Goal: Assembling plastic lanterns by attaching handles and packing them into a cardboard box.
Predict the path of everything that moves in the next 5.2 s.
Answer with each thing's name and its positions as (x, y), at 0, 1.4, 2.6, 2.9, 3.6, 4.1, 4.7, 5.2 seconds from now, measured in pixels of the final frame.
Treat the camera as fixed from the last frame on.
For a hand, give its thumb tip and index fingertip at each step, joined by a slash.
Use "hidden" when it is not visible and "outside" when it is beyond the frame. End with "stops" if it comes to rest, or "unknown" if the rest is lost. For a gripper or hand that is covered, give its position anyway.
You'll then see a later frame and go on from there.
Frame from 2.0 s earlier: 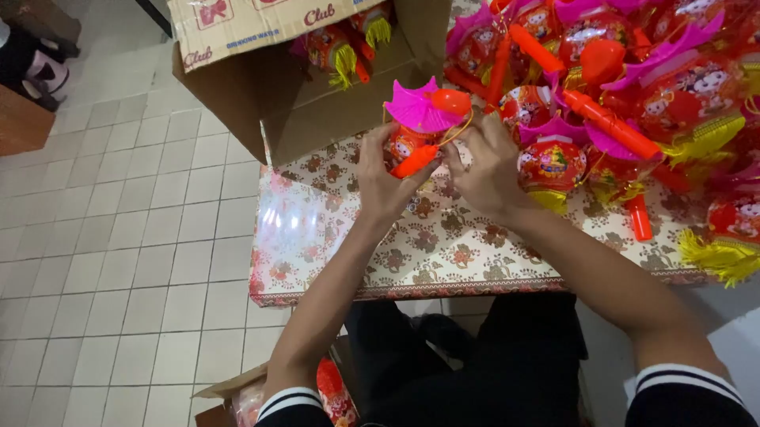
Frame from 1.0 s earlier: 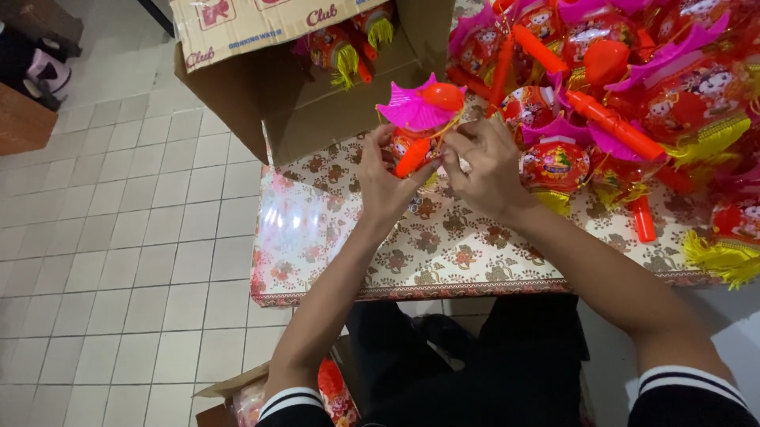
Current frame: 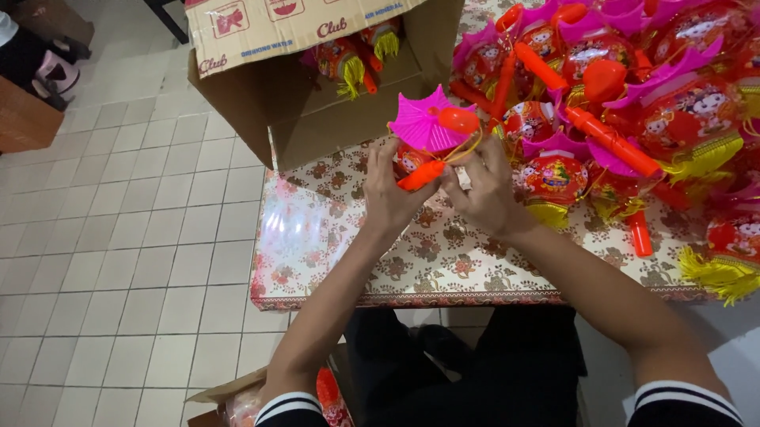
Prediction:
orange-red plastic lantern handle: (422, 176) (410, 175) (409, 171) (402, 171) (397, 166) (388, 161) (404, 168) (396, 162)
left hand: (441, 174)/(403, 139) (442, 184)/(411, 139) (444, 182)/(414, 143) (437, 173)/(407, 130) (423, 167)/(401, 133) (414, 160)/(390, 130) (430, 170)/(409, 134) (422, 159)/(391, 125)
right hand: (444, 163)/(445, 159) (443, 172)/(448, 174) (440, 181)/(444, 168) (433, 187)/(444, 163) (441, 175)/(431, 162) (435, 171)/(441, 153) (443, 164)/(438, 160) (436, 169)/(435, 165)

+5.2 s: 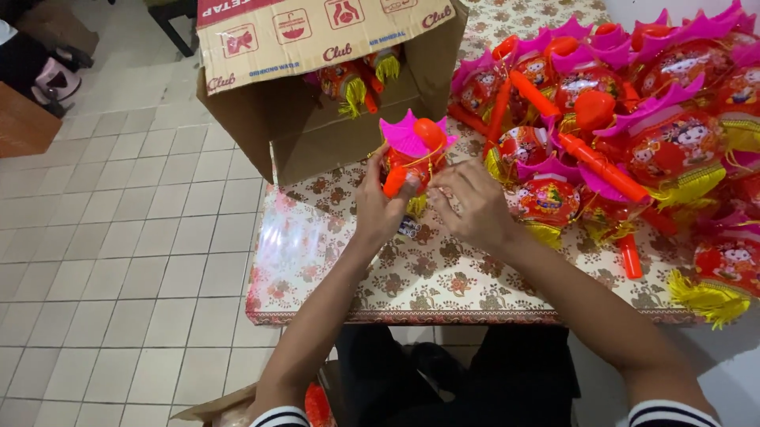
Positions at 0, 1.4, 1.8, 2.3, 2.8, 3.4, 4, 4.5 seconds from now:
red plastic lantern with pink roof and yellow tassel: (414, 159) (412, 155) (411, 153) (419, 160) (410, 156) (416, 163) (424, 163) (450, 141)
orange-red plastic lantern handle: (395, 180) (388, 182) (383, 179) (396, 185) (386, 180) (379, 180) (381, 176) (359, 154)
left hand: (421, 178)/(391, 144) (427, 179)/(389, 150) (420, 176)/(387, 150) (423, 180)/(393, 148) (414, 175)/(385, 143) (407, 175)/(391, 146) (403, 171)/(403, 151) (370, 156)/(370, 141)
right hand: (433, 188)/(432, 184) (432, 176)/(440, 166) (424, 190)/(429, 183) (437, 183)/(438, 183) (430, 186)/(431, 184) (449, 167)/(450, 163) (423, 188)/(449, 142) (443, 165)/(480, 121)

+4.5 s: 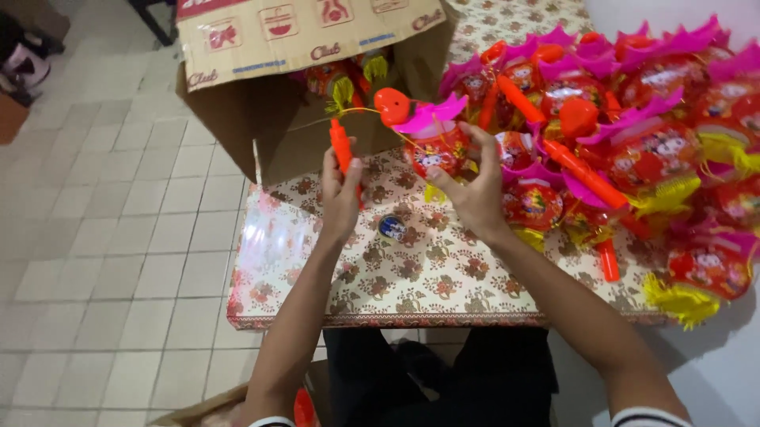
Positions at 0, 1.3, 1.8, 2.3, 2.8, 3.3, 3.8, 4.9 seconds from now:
red plastic lantern with pink roof and yellow tassel: (436, 145) outside outside (709, 63) stops
red plastic lantern with pink roof and yellow tassel: (325, 81) (325, 81) (325, 81) (325, 81) (325, 81) (321, 94) (345, 133) (403, 147)
orange-red plastic lantern handle: (344, 157) (725, 54) (680, 86) (657, 72) stops
left hand: (355, 159)/(355, 143) outside/(718, 38) (704, 58)/(657, 51) (483, 120)/(471, 118) (329, 162)/(316, 143) (339, 162)/(329, 158) (334, 153)/(264, 115) (335, 150)/(343, 168)
right hand: (429, 169)/(465, 126) outside outside (498, 141)/(502, 131) (337, 149)/(344, 125) (314, 101)/(327, 91) (347, 142)/(352, 110) (421, 134)/(427, 121)

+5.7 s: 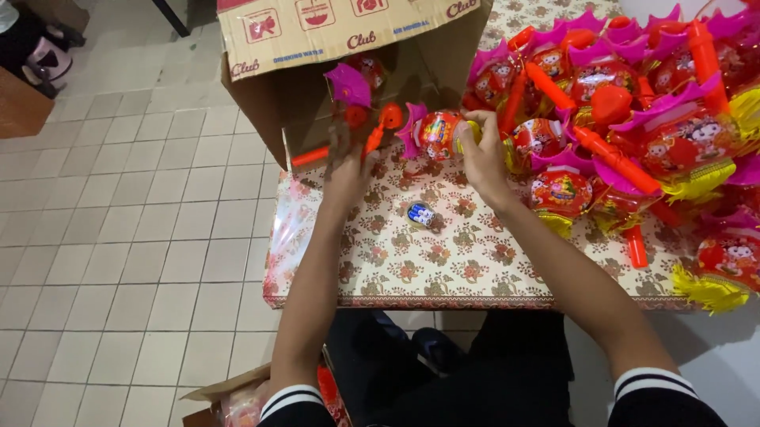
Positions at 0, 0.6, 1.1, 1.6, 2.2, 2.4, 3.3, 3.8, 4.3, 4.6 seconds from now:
orange-red plastic lantern handle: (372, 142) (401, 165) (408, 177) (415, 181) (417, 178) (410, 183) (413, 186) (416, 184) (395, 164) (390, 160)
left hand: (381, 151)/(368, 145) (405, 175)/(398, 165) (408, 186)/(401, 188) (409, 183)/(403, 187) (410, 184)/(405, 186) (420, 191)/(408, 179) (416, 181)/(409, 184) (418, 180)/(409, 186) (401, 177)/(399, 173) (403, 172)/(398, 157)
right hand: (460, 127)/(465, 118) (428, 154)/(434, 116) (415, 184)/(415, 172) (421, 182)/(419, 170) (423, 181)/(421, 168) (422, 185)/(419, 173) (422, 181)/(429, 181) (425, 175)/(430, 177) (434, 161)/(441, 165) (425, 178)/(417, 160)

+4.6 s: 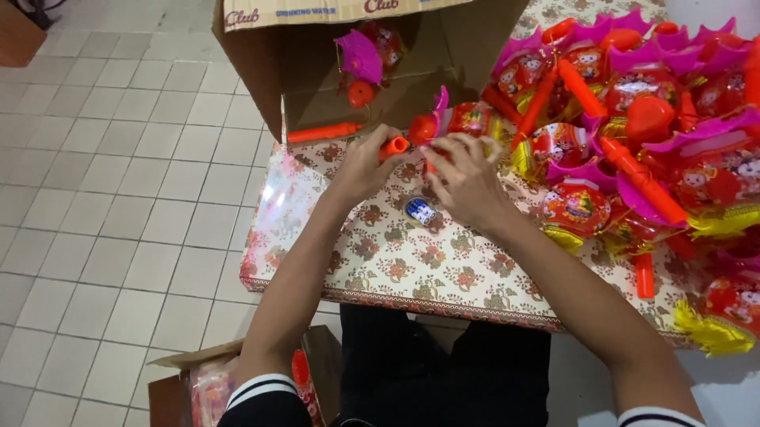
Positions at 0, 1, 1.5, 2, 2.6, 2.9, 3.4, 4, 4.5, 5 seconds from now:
orange-red plastic lantern handle: (393, 147) (402, 160) (412, 163) (410, 157) (409, 164) (408, 159) (396, 173) (413, 164) (430, 154) (431, 153)
blue and white battery: (419, 212) (416, 209) (439, 163) hidden hidden hidden hidden hidden hidden hidden
blue and white battery: (423, 208) (423, 208) (423, 208) (423, 208) (442, 166) (422, 157) (408, 175) (424, 161) hidden hidden
left hand: (406, 163)/(402, 144) (410, 171)/(412, 150) (421, 177)/(424, 157) (419, 168)/(425, 150) (415, 174)/(419, 156) (417, 171)/(421, 150) (409, 177)/(409, 175) (422, 178)/(429, 163) (422, 156)/(434, 151) (430, 173)/(439, 154)
right hand: (428, 172)/(423, 151) (425, 205)/(424, 196) (439, 170)/(447, 155) (428, 183)/(429, 179) (441, 166)/(444, 156) (429, 173)/(423, 149) (422, 186)/(422, 175) (438, 159)/(447, 160) (453, 141)/(447, 131) (439, 150)/(438, 141)

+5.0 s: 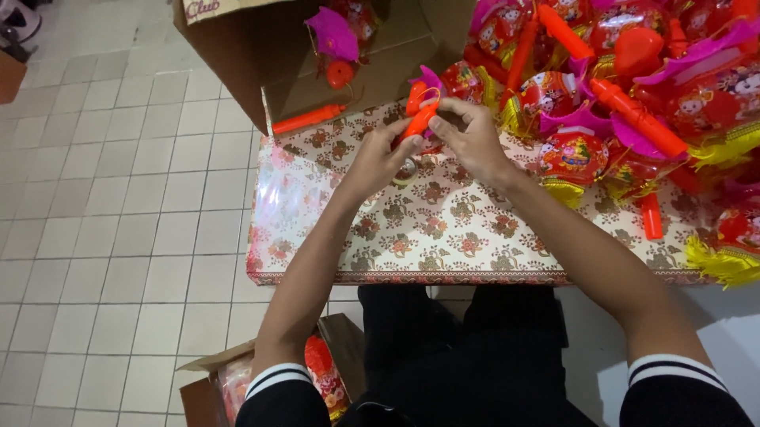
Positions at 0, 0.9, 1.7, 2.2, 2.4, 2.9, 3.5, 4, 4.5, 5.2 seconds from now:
orange-red plastic lantern handle: (418, 122) (423, 119) (424, 122) (426, 127) (424, 131) (425, 129) (430, 121) (420, 128) (425, 125) (359, 97)
left hand: (420, 143)/(427, 122) (425, 147)/(427, 130) (416, 129)/(423, 121) (423, 134)/(425, 131) (422, 135)/(431, 132) (418, 128)/(434, 134) (424, 140)/(429, 130) (425, 152)/(416, 136) (426, 139)/(414, 137) (376, 105)/(366, 93)
right hand: (425, 117)/(423, 109) (436, 108)/(436, 99) (433, 109)/(425, 103) (435, 109)/(433, 110) (440, 107)/(432, 108) (435, 116)/(431, 120) (438, 112)/(436, 117) (427, 123)/(429, 120) (434, 123)/(435, 121) (451, 138)/(446, 82)

